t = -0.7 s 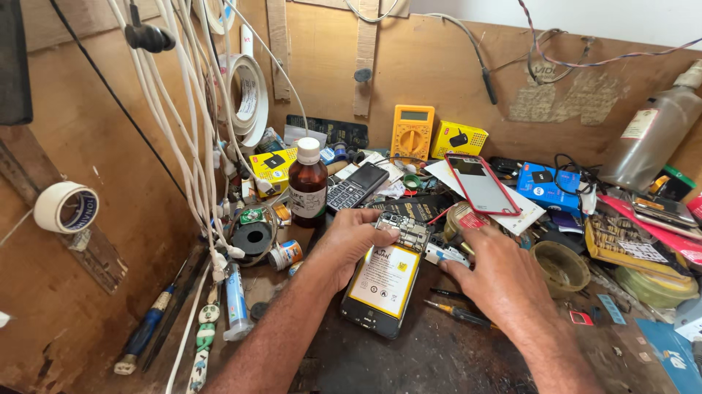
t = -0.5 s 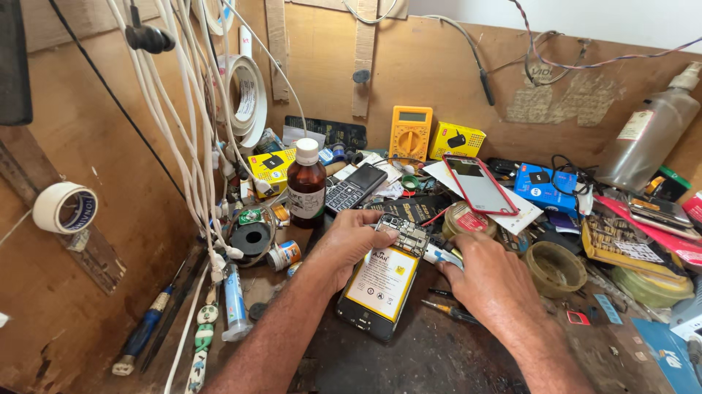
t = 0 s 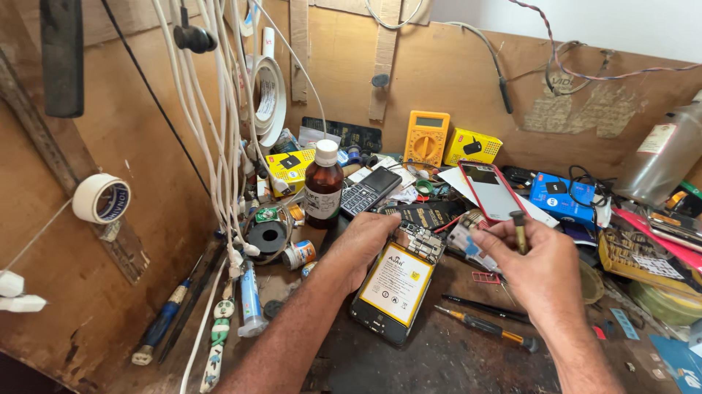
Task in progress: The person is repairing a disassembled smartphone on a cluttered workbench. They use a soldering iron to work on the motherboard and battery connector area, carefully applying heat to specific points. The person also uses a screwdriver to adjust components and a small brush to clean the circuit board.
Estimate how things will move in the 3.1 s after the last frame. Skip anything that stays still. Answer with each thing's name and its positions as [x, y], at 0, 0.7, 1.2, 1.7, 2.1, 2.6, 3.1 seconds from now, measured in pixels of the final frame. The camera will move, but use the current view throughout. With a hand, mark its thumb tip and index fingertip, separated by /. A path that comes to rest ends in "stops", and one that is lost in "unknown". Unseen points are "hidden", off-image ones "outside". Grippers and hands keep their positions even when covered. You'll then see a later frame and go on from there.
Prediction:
metal motherboard cover with blue tape: [474, 246] [429, 240] [421, 246] [418, 248] [418, 249] [421, 250] [420, 243]
brass-colored precision screwdriver: [521, 238] [484, 235] [474, 234] [467, 236] [466, 237] [468, 240] [471, 244]
left hand: [399, 217]/[404, 240] [388, 204]/[404, 227] [389, 204]/[408, 231] [392, 207]/[409, 232] [402, 219]/[414, 234] [412, 232]/[414, 233] [410, 228]/[413, 229]
right hand: [479, 236]/[490, 238] [448, 237]/[452, 236] [438, 239]/[442, 235] [433, 242]/[439, 237] stops

